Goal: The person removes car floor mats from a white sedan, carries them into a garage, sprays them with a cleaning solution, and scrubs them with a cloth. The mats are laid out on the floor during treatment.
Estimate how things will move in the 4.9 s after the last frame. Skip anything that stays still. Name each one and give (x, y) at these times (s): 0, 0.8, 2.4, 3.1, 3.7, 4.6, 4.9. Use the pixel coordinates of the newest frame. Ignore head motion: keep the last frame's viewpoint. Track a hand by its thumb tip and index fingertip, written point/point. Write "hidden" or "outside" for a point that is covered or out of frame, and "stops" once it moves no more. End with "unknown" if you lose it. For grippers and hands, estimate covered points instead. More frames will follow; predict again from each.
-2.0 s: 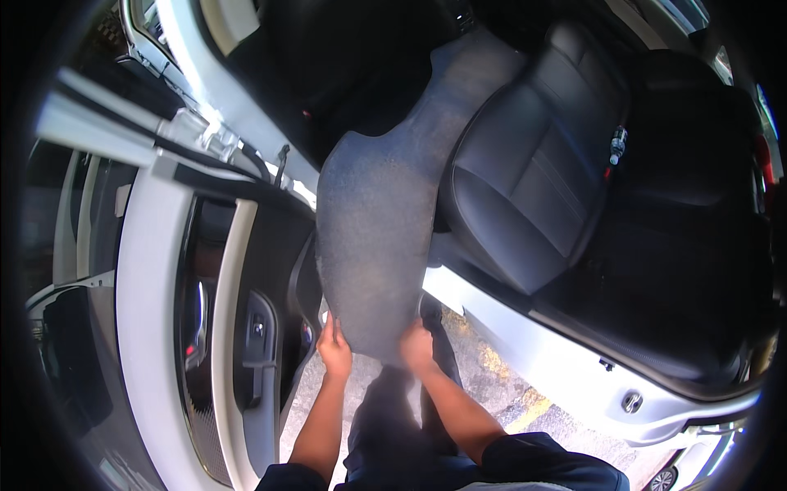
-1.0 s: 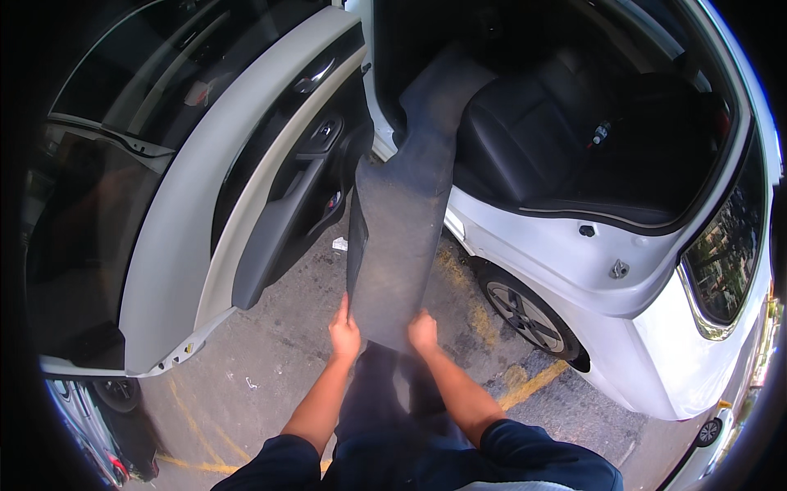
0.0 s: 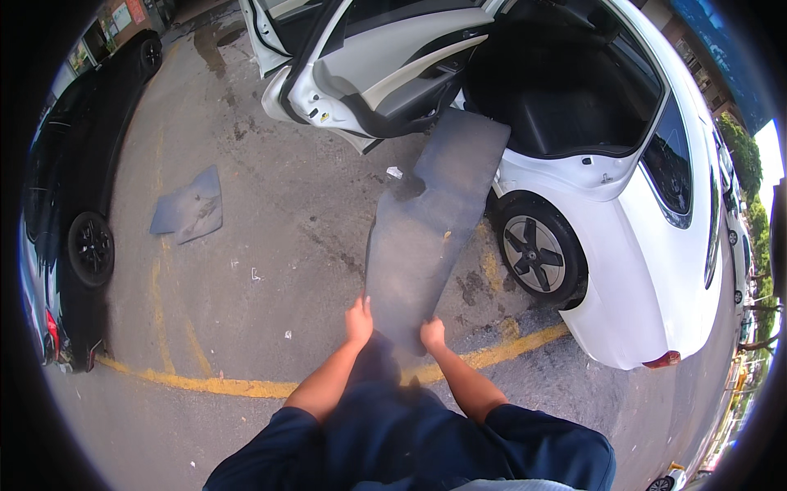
long gray floor mat: (434, 215) (271, 291) (233, 209) (202, 114) (192, 70) (225, 15) (231, 1)
small gray floor mat: (191, 207) (191, 207) (155, 192) (105, 172) (128, 128) (163, 58) (175, 37)
left hand: (368, 299)/(363, 290) (272, 304)/(273, 307) (140, 213)/(142, 209) (88, 171)/(91, 169) (105, 130)/(107, 131) (149, 58)/(150, 60) (163, 34)/(163, 35)
right hand: (424, 321)/(428, 320) (284, 331)/(296, 326) (208, 240)/(212, 242) (199, 112)/(204, 114) (189, 72)/(191, 75) (230, 10)/(231, 12) outside

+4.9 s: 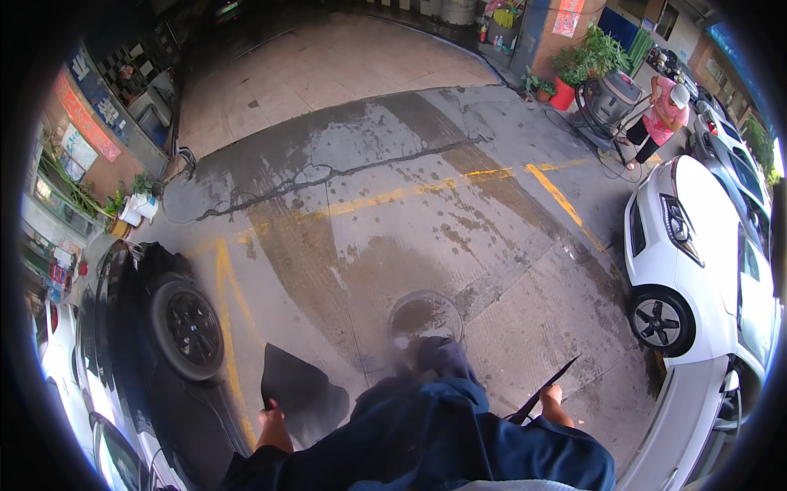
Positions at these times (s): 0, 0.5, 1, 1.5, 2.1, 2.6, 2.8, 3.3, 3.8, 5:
long gray floor mat: (539, 393) (498, 254) (446, 148) (427, 90) (391, 47) (371, 25) (368, 22) (355, 9) outside (359, 43)
small gray floor mat: (301, 393) (287, 243) (293, 158) (289, 93) (292, 51) (284, 45) (286, 35) (292, 24) (288, 14) (301, 8)
left hand: (261, 410)/(262, 405) (251, 279)/(250, 279) (261, 179)/(264, 182) (259, 110)/(260, 112) (271, 63)/(272, 65) (264, 52)/(264, 53) (267, 42)/(268, 44) (275, 34)/(276, 35) (271, 17)/(273, 19) (291, 18)/(291, 21)
right hand: (547, 389)/(548, 392) (502, 243)/(505, 248) (460, 138)/(463, 145) (434, 82)/(436, 86) (411, 31)/(413, 33) (389, 14)/(389, 15) (385, 10)/(386, 11) outside outside (327, 3)/(330, 5)

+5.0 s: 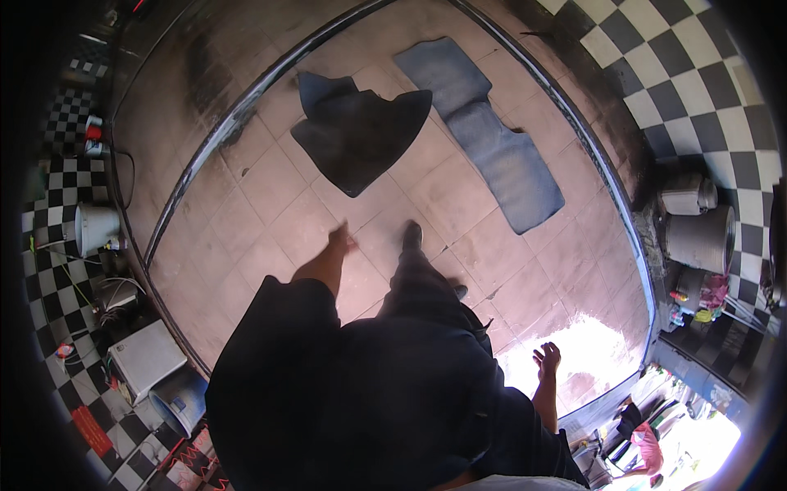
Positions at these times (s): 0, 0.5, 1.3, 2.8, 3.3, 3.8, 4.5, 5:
small gray floor mat: (359, 129) (408, 172) hidden hidden hidden hidden hidden hidden
left hand: (344, 221)/(346, 227) (430, 245)/(425, 246) (577, 319)/(571, 319) (648, 406)/(647, 405) (651, 405)/(649, 405) (668, 397)/(666, 396) (677, 385)/(676, 385) (698, 378)/(697, 377)
right hand: (548, 344)/(550, 341) (501, 406)/(505, 404) (493, 453)/(493, 453) (567, 460)/(566, 459) (630, 448)/(628, 447) (624, 444)/(623, 444) (680, 412)/(680, 411) (673, 412)/(672, 411)

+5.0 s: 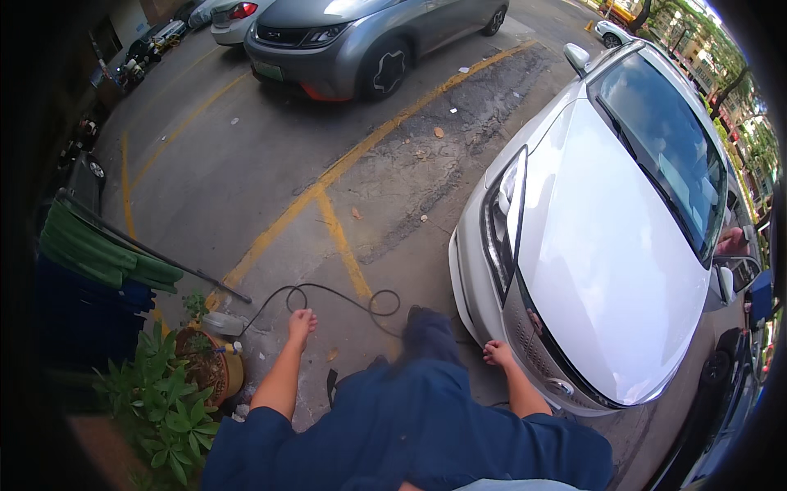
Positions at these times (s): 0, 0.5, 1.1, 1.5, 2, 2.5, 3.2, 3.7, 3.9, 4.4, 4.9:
white car front door: hidden (582, 103) (582, 103) (582, 103) (582, 103) (593, 102) (592, 100) (532, 60) (509, 50) (486, 66) (466, 71)
left hand: (311, 314)/(311, 316) (333, 219)/(334, 223) (388, 88)/(388, 90) (434, 59)/(433, 60) (462, 52)/(462, 53) (495, 25)/(495, 26) (510, 28)/(509, 28) (541, 44)/(540, 44) (545, 49)/(544, 49) (552, 52)/(551, 52) (560, 66)/(559, 66)
right hand: (484, 344)/(484, 343) (441, 132)/(442, 130) (497, 143)/(496, 145) (511, 125)/(510, 126) (533, 57)/(535, 59) (583, 67)/(588, 71) (582, 71)/(585, 73) (518, 25)/(518, 28) (500, 11)/(498, 15) (469, 11)/(467, 12) (463, 12)/(459, 10)

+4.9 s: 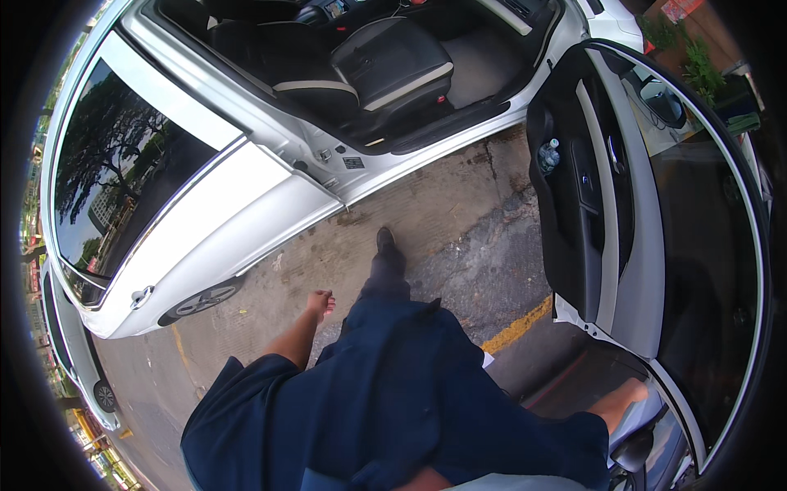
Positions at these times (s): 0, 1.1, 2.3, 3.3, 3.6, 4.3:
small gray floor mat: (482, 68) (469, 67) (464, 51) (466, 41) (472, 43) (472, 50)
white car front door: (633, 221) (648, 210) stops
left hand: (330, 289)/(331, 293) (438, 184)/(441, 187) (467, 94)/(462, 100) (464, 74)/(457, 66) (473, 79)/(474, 70) (457, 102)/(459, 89)
right hand: (628, 387)/(632, 391) (460, 108)/(465, 105) (469, 96)/(473, 94) (476, 92)/(480, 92) (478, 104)/(483, 107) (479, 123)/(480, 125)

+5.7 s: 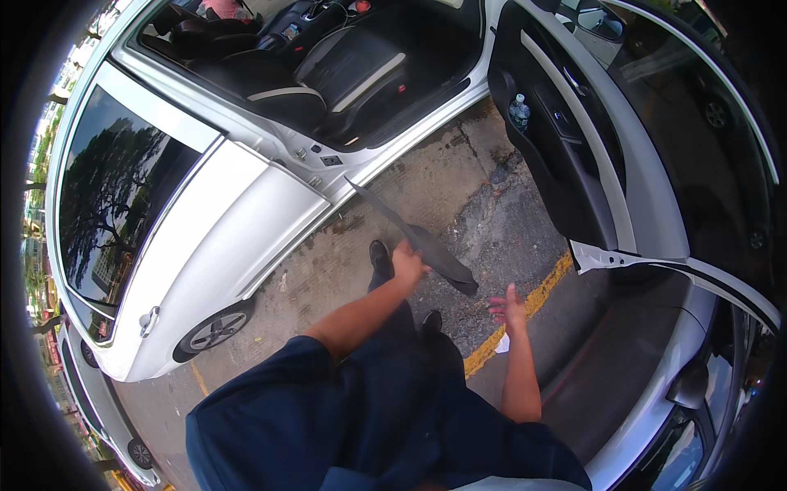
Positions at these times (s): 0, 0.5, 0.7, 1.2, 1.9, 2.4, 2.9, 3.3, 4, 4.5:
small gray floor mat: (421, 243) (352, 341) (333, 352) (331, 356) (344, 383) (366, 371) (456, 335) (570, 268) (669, 142) (691, 108)
white car front door: (621, 153) (627, 154) (622, 153) (591, 188) (280, 385) (294, 281) (377, 93) stops
left hand: (419, 252)/(417, 237) (340, 349)/(340, 341) (328, 366)/(328, 358) (325, 373)/(323, 366) (344, 387)/(341, 379) (374, 380)/(374, 371) (488, 344)/(488, 344) (588, 277)/(589, 277) (613, 160)/(610, 163) (583, 114)/(581, 116)

